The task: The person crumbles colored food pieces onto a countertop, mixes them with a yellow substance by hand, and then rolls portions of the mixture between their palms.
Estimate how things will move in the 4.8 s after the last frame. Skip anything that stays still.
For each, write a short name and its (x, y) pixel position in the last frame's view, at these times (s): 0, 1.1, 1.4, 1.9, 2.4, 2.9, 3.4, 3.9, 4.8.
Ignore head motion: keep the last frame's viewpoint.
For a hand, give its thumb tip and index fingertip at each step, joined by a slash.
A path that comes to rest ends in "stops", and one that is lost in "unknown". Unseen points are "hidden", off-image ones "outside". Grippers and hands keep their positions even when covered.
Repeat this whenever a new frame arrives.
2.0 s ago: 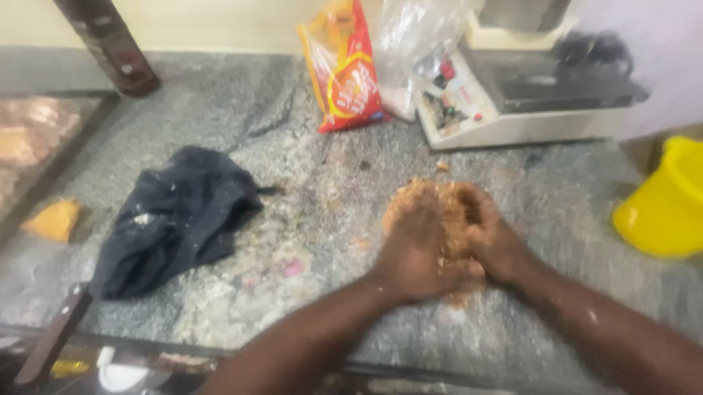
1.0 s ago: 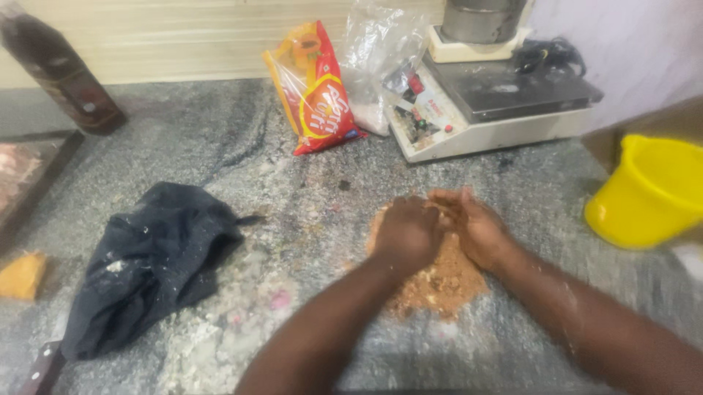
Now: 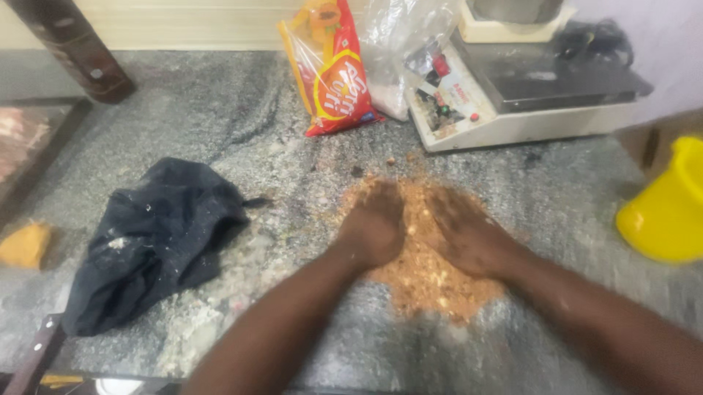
orange-brown crumb mixture: (424, 258) (436, 260) (439, 250) (441, 256) (429, 260) (438, 255) (437, 261) (443, 267) (436, 264)
left hand: (404, 215)/(398, 184) (426, 223)/(402, 210) (427, 219)/(416, 212) (431, 149)/(429, 135) (429, 151)/(418, 136) (430, 155)/(434, 139) (477, 157)/(445, 122) (441, 138)/(420, 109) (430, 135)/(404, 110)
right hand: (431, 249)/(432, 195) (452, 178)/(441, 201) (464, 169)/(437, 186) (483, 179)/(430, 176) (450, 177)/(426, 181) (496, 168)/(428, 160) (515, 161)/(449, 136) (508, 175)/(444, 122) (498, 168)/(443, 126)

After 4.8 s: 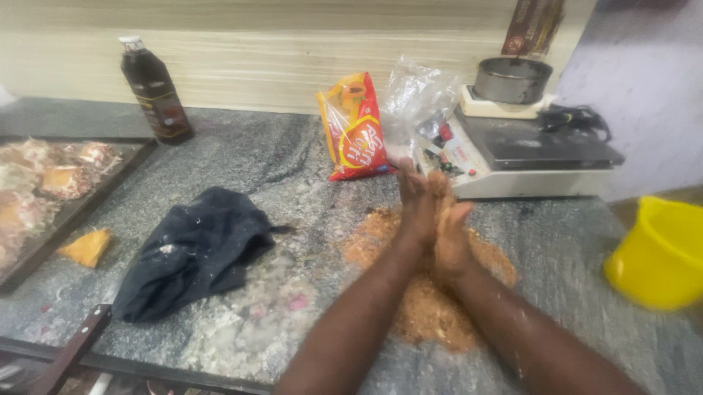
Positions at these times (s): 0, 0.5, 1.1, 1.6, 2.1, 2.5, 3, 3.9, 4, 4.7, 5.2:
orange-brown crumb mixture: (428, 283) (422, 285) (439, 296) (440, 295) (429, 286) (421, 283) (420, 283) (422, 279) (423, 277) (432, 285) (438, 299)
left hand: (424, 177)/(407, 162) (440, 183)/(419, 150) (471, 267)/(458, 223) (459, 210)/(465, 202) (450, 191)/(439, 167) (467, 198)/(444, 167) (464, 196)/(448, 167) (481, 219)/(464, 174) (476, 206)/(457, 172) (425, 196)/(420, 196) (448, 245)/(440, 230)
right hand: (474, 202)/(436, 174) (487, 186)/(442, 158) (534, 178)/(502, 165) (481, 198)/(458, 191) (486, 186)/(440, 177) (500, 196)/(448, 180) (508, 184)/(461, 161) (516, 175)/(457, 167) (517, 184)/(457, 174) (434, 215)/(428, 203) (465, 202)/(448, 206)

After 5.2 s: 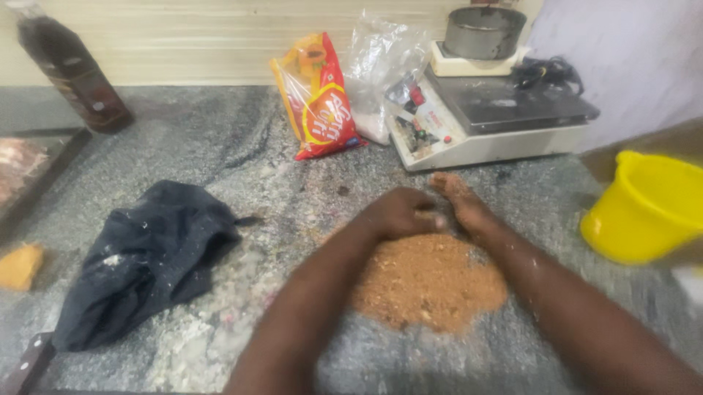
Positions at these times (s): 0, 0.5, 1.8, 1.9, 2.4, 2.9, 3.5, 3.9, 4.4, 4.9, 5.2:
orange-brown crumb mixture: (426, 280) (421, 275) (416, 278) (417, 282) (424, 279) (421, 279) (421, 275) (426, 278) (412, 256) (424, 270) (410, 273)
left hand: (433, 223)/(424, 207) (431, 165)/(434, 156) (434, 174)/(402, 145) (402, 159)/(380, 137) (424, 170)/(408, 140) (419, 155)/(407, 137) (456, 161)/(415, 127) (406, 153)/(399, 150) (416, 285)/(394, 280) (417, 210)/(413, 205) (392, 174)/(402, 159)
right hand: (448, 175)/(430, 179) (453, 158)/(429, 160) (482, 163)/(417, 152) (473, 175)/(401, 166) (489, 157)/(425, 142) (474, 171)/(419, 162) (482, 155)/(423, 143) (452, 219)/(411, 204) (436, 257)/(438, 267) (436, 182)/(415, 177) (453, 206)/(401, 195)

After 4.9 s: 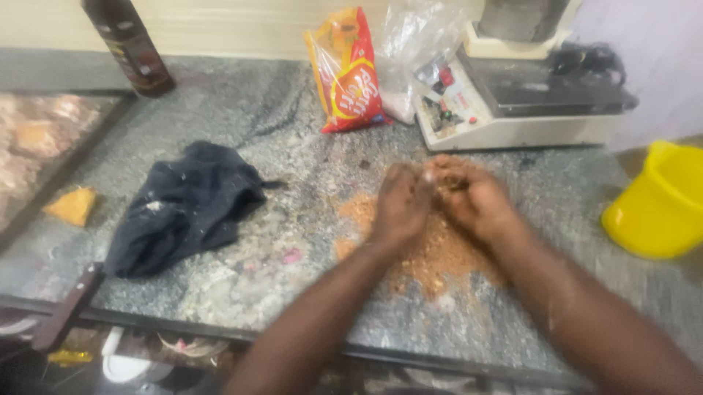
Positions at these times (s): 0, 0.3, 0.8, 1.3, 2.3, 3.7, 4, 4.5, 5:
orange-brown crumb mixture: (431, 244) (417, 245) (409, 227) (412, 233) (429, 245) (400, 244) (415, 241) (422, 245) (420, 245)
left hand: (428, 185)/(425, 181) (407, 149)/(419, 139) (464, 167)/(441, 123) (444, 157)/(436, 124) (440, 133)/(432, 111) (370, 186)/(353, 181) (361, 187)/(348, 185) (437, 170)/(440, 169) (423, 147)/(421, 126)
right hand: (449, 162)/(431, 157) (463, 184)/(415, 173) (496, 155)/(445, 139) (487, 156)/(440, 144) (467, 153)/(448, 148) (393, 257)/(390, 230) (426, 174)/(417, 176) (461, 164)/(428, 169) (476, 142)/(429, 126)

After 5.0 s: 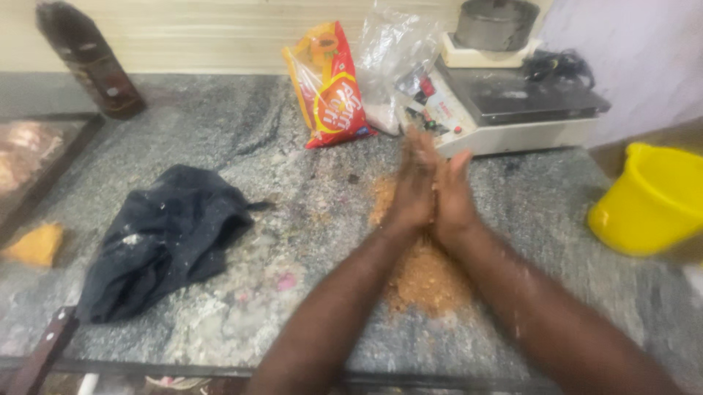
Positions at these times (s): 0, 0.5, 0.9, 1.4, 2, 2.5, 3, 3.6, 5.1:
orange-brown crumb mixture: (422, 258) (418, 262) (422, 257) (424, 248) (421, 252) (421, 255) (415, 250) (405, 247) (436, 247)
left hand: (419, 157)/(412, 133) (389, 142)/(395, 126) (445, 154)/(423, 113) (453, 159)/(426, 119) (437, 138)/(411, 120) (386, 187)/(373, 183) (389, 295)/(352, 240) (373, 242)/(348, 202) (437, 147)/(413, 131)
right hand: (475, 150)/(422, 133) (455, 158)/(413, 134) (480, 154)/(425, 132) (496, 136)/(437, 121) (473, 166)/(425, 146) (434, 188)/(437, 170) (468, 296)/(444, 213) (427, 285)/(445, 205) (472, 171)/(422, 174)

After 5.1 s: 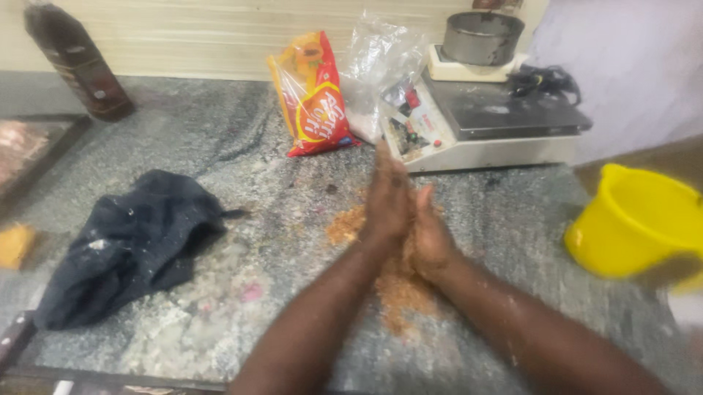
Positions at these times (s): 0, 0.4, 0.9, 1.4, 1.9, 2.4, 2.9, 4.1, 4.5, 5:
orange-brown crumb mixture: (400, 263) (400, 260) (386, 264) (380, 262) (380, 262) (385, 264) (388, 263) (391, 265) (383, 255) (380, 250)
left hand: (399, 163)/(383, 144) (410, 175)/(399, 147) (402, 173)/(395, 148) (392, 162)/(387, 140) (424, 184)/(414, 144) (418, 184)/(394, 138) (433, 177)/(406, 132) (420, 142)/(404, 114) (343, 215)/(323, 196) (340, 215)/(327, 212)
right hand: (438, 188)/(394, 188) (447, 151)/(399, 141) (434, 152)/(398, 150) (420, 158)/(390, 158) (441, 174)/(405, 149) (451, 171)/(406, 144) (474, 162)/(415, 130) (455, 158)/(440, 158) (416, 237)/(404, 220) (413, 271)/(405, 262)

